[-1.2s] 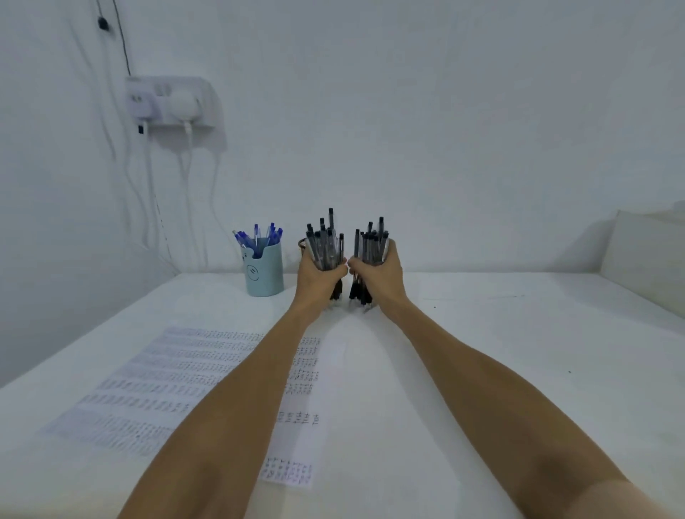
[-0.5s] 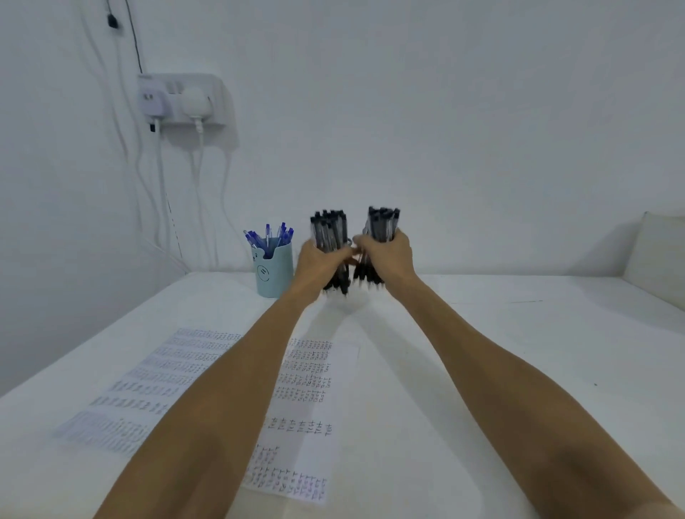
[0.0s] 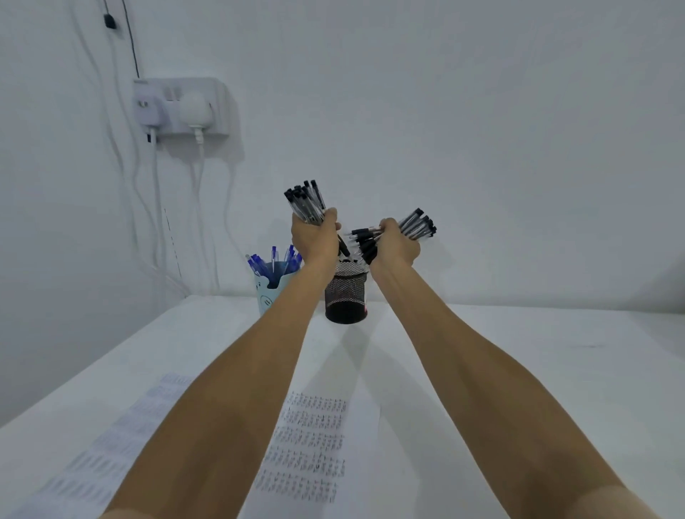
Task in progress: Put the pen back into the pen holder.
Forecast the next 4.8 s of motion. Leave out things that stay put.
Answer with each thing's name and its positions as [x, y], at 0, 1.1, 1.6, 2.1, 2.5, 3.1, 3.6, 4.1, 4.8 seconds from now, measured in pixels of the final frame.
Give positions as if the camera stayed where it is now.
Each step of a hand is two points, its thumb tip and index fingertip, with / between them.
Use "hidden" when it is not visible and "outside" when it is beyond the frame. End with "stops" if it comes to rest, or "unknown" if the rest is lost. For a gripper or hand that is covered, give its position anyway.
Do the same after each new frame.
bunch of black pens: [318, 217] [331, 237] [332, 252] [339, 263] hidden hidden hidden hidden hidden
bunch of black pens: [396, 233] [366, 229] [359, 244] [350, 256] hidden hidden hidden hidden hidden
sheet of paper with writing: [219, 460] [219, 460] [219, 460] [219, 460] [219, 460] [219, 460] [219, 460] [219, 460] [338, 399]
left hand: [331, 213]/[319, 211] [344, 227]/[333, 233] [347, 221]/[340, 241] [324, 232]/[342, 231] [341, 227]/[348, 227] [332, 233]/[342, 235] [326, 224]/[334, 219] [284, 340]/[294, 341] [317, 395]/[310, 359]
right hand: [378, 225]/[386, 232] [351, 223]/[362, 226] [342, 210]/[347, 238] [365, 219]/[349, 222] [349, 222]/[342, 218] [352, 228]/[345, 226] [352, 224]/[357, 212] [312, 339]/[325, 343] [365, 368]/[381, 370]

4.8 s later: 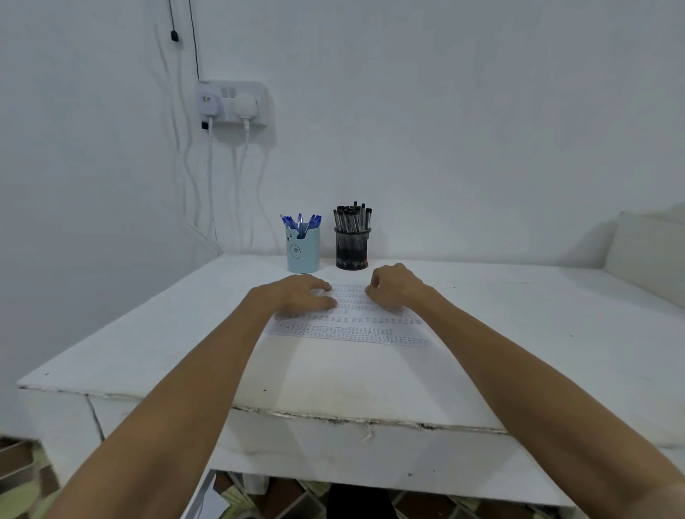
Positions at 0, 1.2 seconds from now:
light blue pen holder with blue pens: [303, 249] [321, 244]
black mesh pen holder: [352, 249] [369, 249]
left hand: [338, 300]/[330, 285] [340, 246]/[311, 235]
right hand: [370, 286]/[380, 291] [355, 251]/[388, 240]

